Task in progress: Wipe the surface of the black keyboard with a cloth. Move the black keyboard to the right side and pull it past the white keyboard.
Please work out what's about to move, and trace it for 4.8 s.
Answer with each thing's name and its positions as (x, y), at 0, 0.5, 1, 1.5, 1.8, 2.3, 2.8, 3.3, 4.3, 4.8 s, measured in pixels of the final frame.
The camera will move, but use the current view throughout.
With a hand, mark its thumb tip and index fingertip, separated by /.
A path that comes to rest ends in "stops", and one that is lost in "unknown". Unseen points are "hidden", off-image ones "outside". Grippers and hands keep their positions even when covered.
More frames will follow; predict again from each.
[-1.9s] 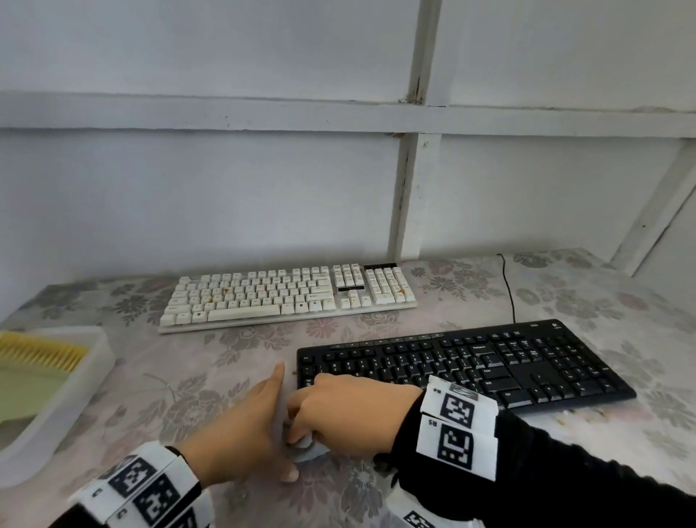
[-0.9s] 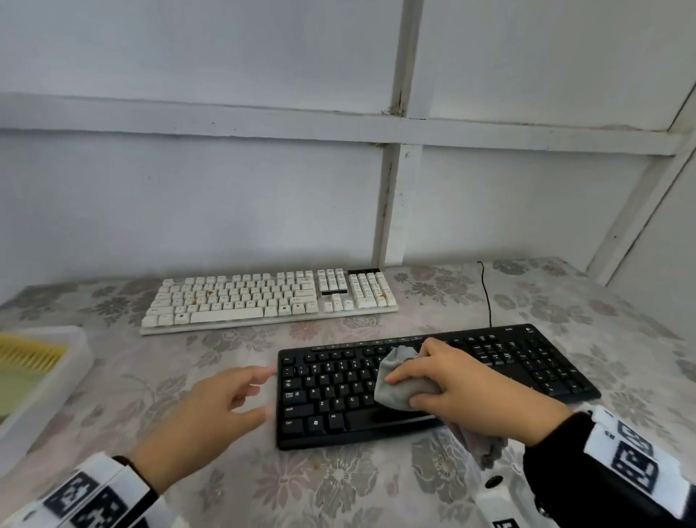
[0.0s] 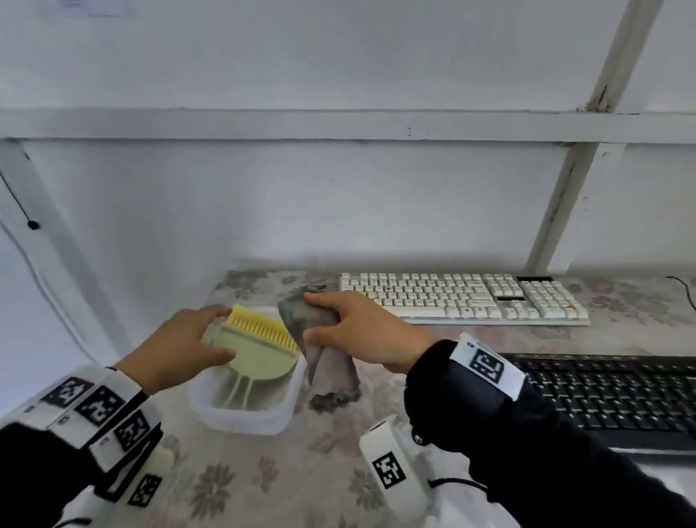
black keyboard: (642, 397) (642, 397) (642, 397) (642, 397) (642, 397) (642, 397) (642, 397) (605, 401) (693, 392) outside
grey cloth: (321, 351) (271, 356) (260, 377) (272, 391) (272, 391) (272, 391) hidden hidden hidden hidden
green brush with yellow bristles: (258, 351) (238, 340) (219, 305) (263, 334) (263, 342) (272, 349) (290, 335) stops
left hand: (236, 355)/(235, 309) (226, 341)/(239, 315) (207, 295)/(220, 264) (240, 334)/(249, 300) (238, 352)/(246, 314) (280, 347)/(266, 300) (475, 357)/(455, 304) (594, 442)/(510, 358) (695, 446)/(588, 358) outside/(630, 320)
right hand: (302, 332)/(302, 292) (258, 346)/(269, 338) (254, 363)/(274, 363) (290, 352)/(310, 336) (274, 374)/(304, 331) (312, 379)/(338, 330) (602, 369)/(602, 325) outside outside outside

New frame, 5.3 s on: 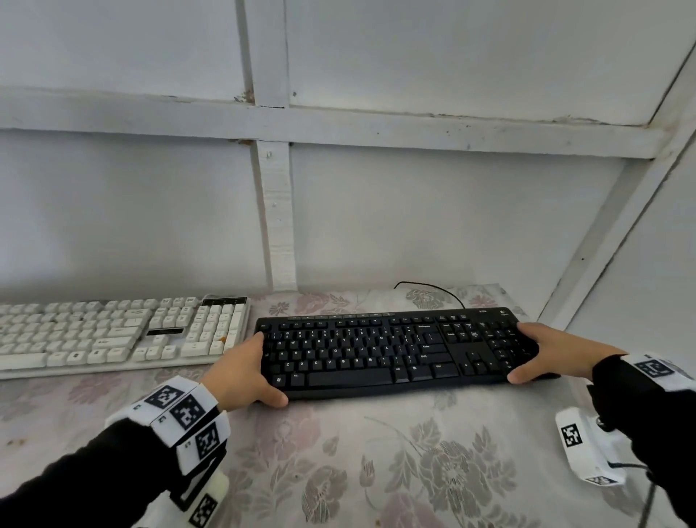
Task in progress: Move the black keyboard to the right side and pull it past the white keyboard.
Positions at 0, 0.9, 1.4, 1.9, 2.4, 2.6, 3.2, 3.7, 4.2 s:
black keyboard: (396, 351) (389, 323) stops
white keyboard: (98, 334) (98, 334) (98, 334) (98, 334) (92, 336) (82, 337) (78, 357) (44, 422) (74, 475)
left hand: (287, 403)/(281, 348) (288, 362)/(265, 324) (254, 366)/(239, 323) outside outside outside outside outside outside
right hand: (507, 380)/(509, 343) (493, 347)/(508, 324) (415, 328)/(430, 294) (190, 345)/(225, 318) (196, 363)/(246, 330) (187, 368)/(239, 323) (191, 379)/(231, 354) (190, 448)/(215, 419) (235, 516)/(249, 497)

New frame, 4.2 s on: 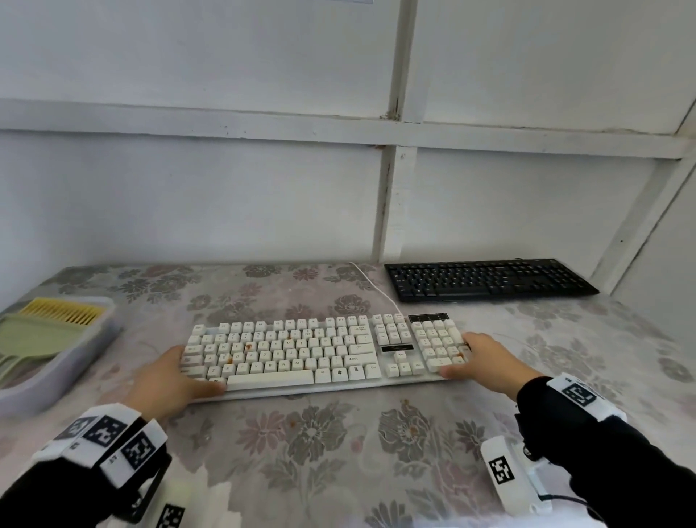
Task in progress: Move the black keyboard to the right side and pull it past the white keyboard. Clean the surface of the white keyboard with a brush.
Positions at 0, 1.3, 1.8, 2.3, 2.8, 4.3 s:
green brush with yellow bristles: (41, 330) (41, 330) (41, 330) (37, 324) (58, 266) (461, 325)
left hand: (225, 392)/(200, 360) (203, 399)/(194, 346) (28, 355)/(28, 292) outside (10, 348)/(11, 294) (207, 413)/(206, 357)
right hand: (438, 371)/(449, 357) (416, 358)/(423, 337) (65, 333)/(70, 299) (0, 377)/outside (41, 263)/(40, 264) (479, 320)/(478, 305)

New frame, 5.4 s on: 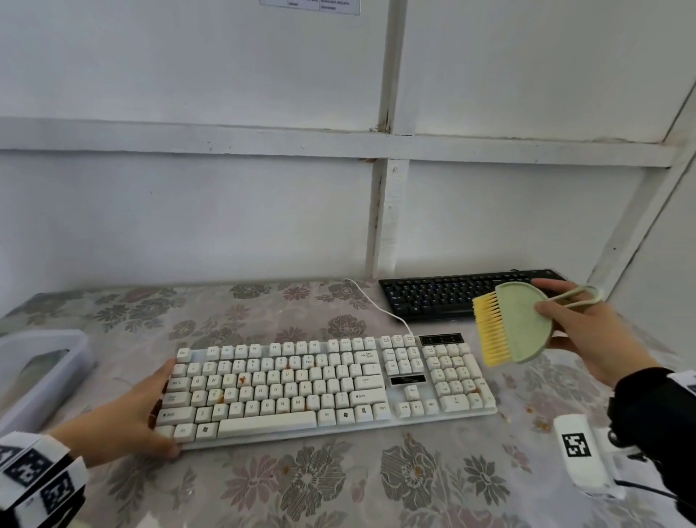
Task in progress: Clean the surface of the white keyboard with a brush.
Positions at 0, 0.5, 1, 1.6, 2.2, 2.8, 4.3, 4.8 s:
green brush with yellow bristles: (515, 322) (508, 357) (506, 356) (512, 343) (495, 340) (502, 381) (493, 366) (471, 375)
right hand: (537, 303)/(530, 283) (524, 350)/(515, 327) (523, 348)/(504, 320) (530, 333)/(513, 304) (513, 333)/(492, 302) (511, 366)/(489, 342) (502, 346)/(481, 321) (476, 352)/(456, 333)

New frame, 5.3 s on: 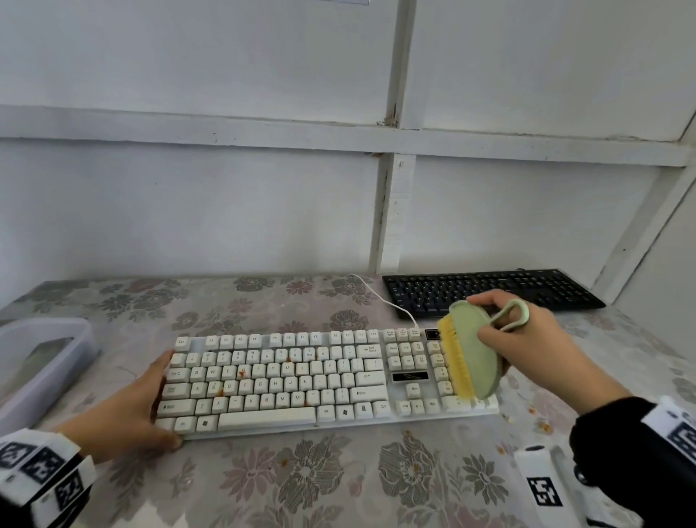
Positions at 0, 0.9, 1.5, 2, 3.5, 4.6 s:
green brush with yellow bristles: (472, 351) (450, 334) (462, 391) (432, 338) (416, 351) (423, 357)
right hand: (484, 332)/(463, 309) (464, 316)/(448, 294) (464, 365)/(451, 354) (445, 322)/(430, 303) (426, 330)/(411, 311) (432, 331)/(418, 314)

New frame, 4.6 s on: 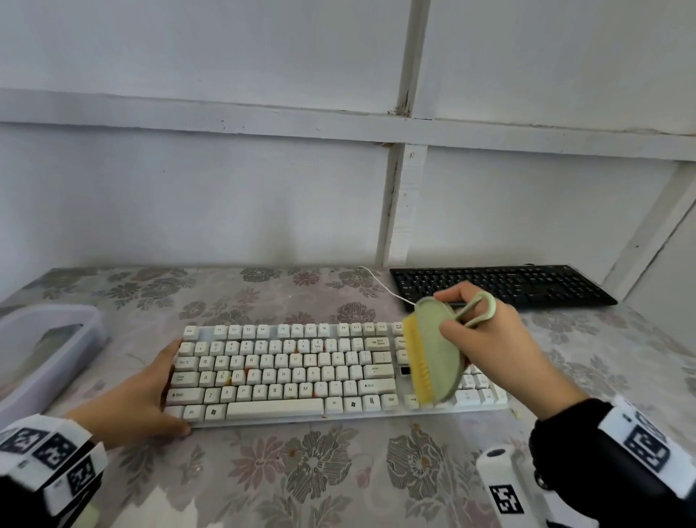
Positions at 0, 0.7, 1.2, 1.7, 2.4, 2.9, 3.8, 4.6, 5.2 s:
green brush with yellow bristles: (434, 351) (413, 341) (413, 362) (396, 330) (396, 384) (396, 391) (379, 330) (377, 383) (365, 379)
right hand: (444, 325)/(430, 307) (425, 318)/(412, 301) (421, 338)/(408, 321) (408, 305)/(398, 288) (397, 354)/(388, 344) (403, 362)/(390, 348) (390, 307)/(381, 288) (379, 351)/(371, 339) (366, 346)/(356, 334)

